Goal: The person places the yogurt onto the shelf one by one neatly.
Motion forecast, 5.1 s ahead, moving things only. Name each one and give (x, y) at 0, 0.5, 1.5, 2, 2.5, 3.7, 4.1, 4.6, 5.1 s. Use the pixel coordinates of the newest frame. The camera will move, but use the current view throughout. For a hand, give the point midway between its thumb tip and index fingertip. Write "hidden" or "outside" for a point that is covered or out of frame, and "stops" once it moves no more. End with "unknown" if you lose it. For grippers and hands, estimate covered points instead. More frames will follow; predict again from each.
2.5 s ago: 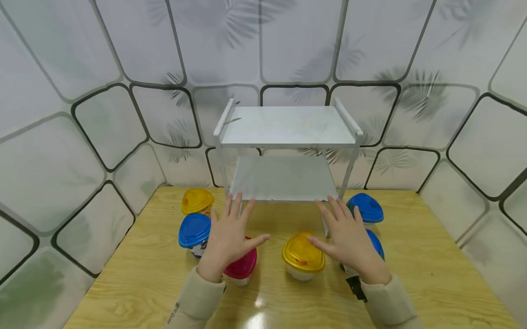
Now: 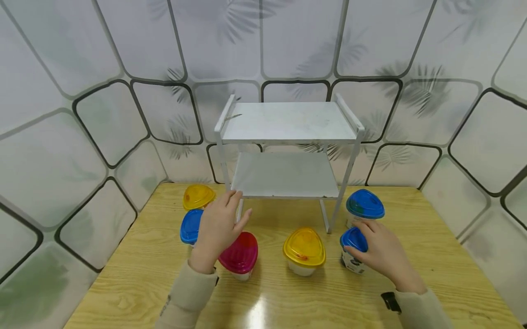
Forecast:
blue-lidded yogurt cup: (357, 249) (357, 249) (357, 248) (358, 246) (361, 244) (359, 242) (359, 241) (358, 240) (355, 238)
left hand: (246, 201) (228, 177) (225, 163) stops
right hand: (348, 234) (351, 237) (351, 237) (351, 237) (355, 227) (355, 230) (359, 228) (360, 233) (356, 229)

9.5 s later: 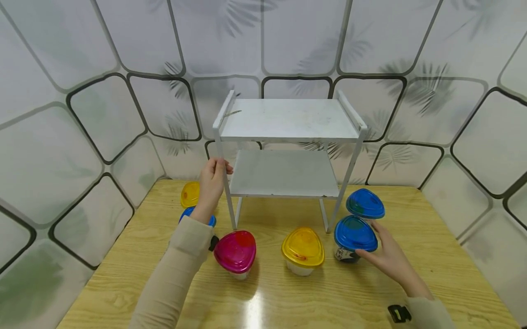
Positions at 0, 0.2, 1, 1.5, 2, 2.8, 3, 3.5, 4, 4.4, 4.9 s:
blue-lidded yogurt cup: (354, 239) (354, 239) (354, 239) (354, 240) (354, 239) (355, 237) (356, 236) (355, 231) (352, 224) (348, 218) (342, 202)

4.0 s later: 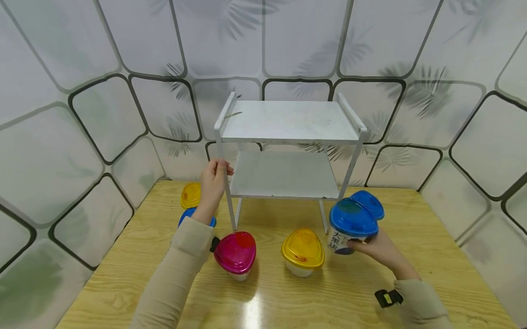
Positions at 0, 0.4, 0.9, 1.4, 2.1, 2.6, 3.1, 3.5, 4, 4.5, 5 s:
blue-lidded yogurt cup: (352, 226) (348, 219) (342, 203) (331, 186) (319, 164) (318, 138) (302, 114) (294, 104) (284, 103) (283, 103) (279, 103)
right hand: (349, 228) (344, 222) (338, 207) (327, 188) (315, 169) (313, 140) (298, 116) (293, 105) (286, 104) stops

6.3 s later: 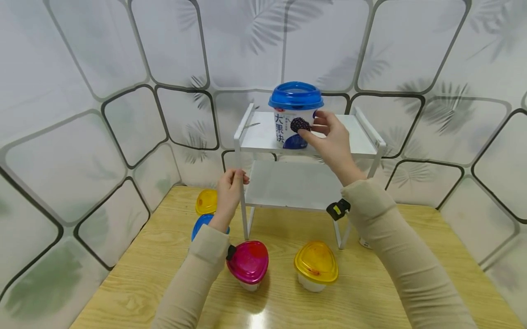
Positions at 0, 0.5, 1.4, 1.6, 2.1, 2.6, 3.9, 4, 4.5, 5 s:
blue-lidded yogurt cup: (295, 115) (284, 114) (262, 114) (259, 113) stops
right hand: (305, 122) (295, 121) (273, 121) (271, 121) (268, 121) (283, 123) (349, 172) (352, 176) (365, 190) (375, 195)

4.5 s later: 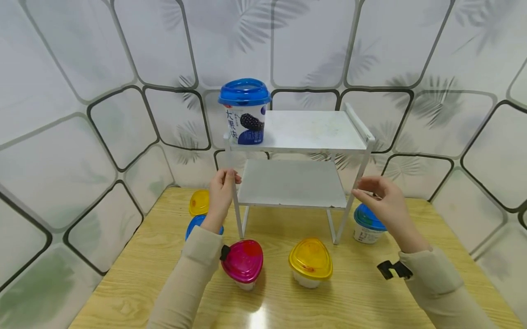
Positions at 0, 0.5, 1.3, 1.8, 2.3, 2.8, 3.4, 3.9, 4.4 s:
right hand: (356, 186) (366, 191) (370, 200) (368, 206) (366, 209) (366, 205) (367, 212) (366, 214) (368, 205)

